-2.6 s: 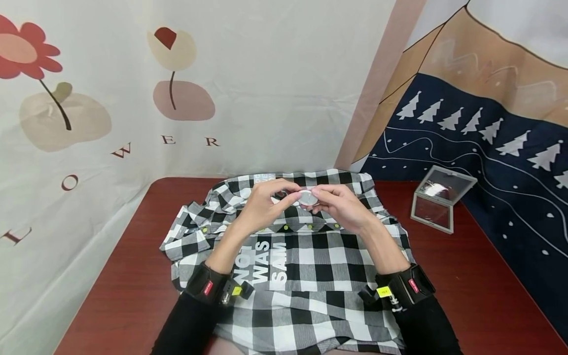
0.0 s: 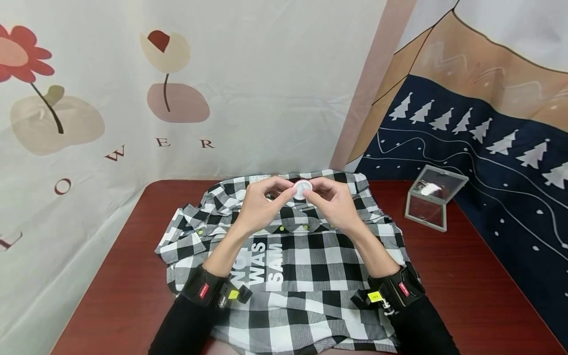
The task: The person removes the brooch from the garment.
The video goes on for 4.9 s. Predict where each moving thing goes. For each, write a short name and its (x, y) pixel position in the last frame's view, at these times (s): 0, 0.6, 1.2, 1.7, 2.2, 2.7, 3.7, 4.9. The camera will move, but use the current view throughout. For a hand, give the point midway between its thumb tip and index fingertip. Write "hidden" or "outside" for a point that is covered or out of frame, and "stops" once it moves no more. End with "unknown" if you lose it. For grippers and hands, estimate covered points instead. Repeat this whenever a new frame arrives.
round red and white brooch: (303, 189) (303, 190) (302, 190) (298, 189) (299, 193) (299, 196) (297, 191) (321, 210)
left hand: (297, 190) (298, 192) (298, 191) (295, 189) (295, 193) (296, 195) (296, 192) (308, 213)
right hand: (305, 192) (304, 191) (304, 192) (305, 190) (304, 193) (302, 196) (301, 194) (321, 212)

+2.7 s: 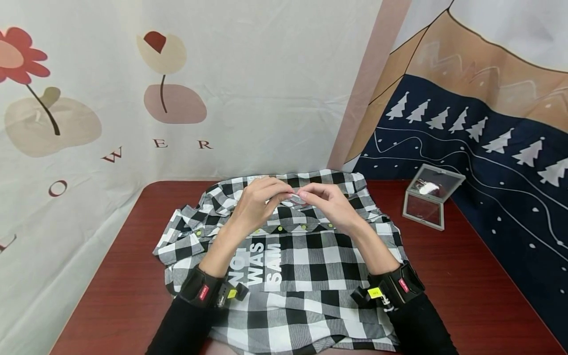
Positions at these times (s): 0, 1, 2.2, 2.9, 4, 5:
round red and white brooch: (296, 196) (295, 191) (319, 210) (352, 211) (417, 205) (422, 204)
left hand: (293, 195) (294, 192) (305, 212) (335, 217) (367, 228) (374, 234)
right hand: (299, 196) (299, 194) (319, 212) (354, 214) (421, 208) (427, 206)

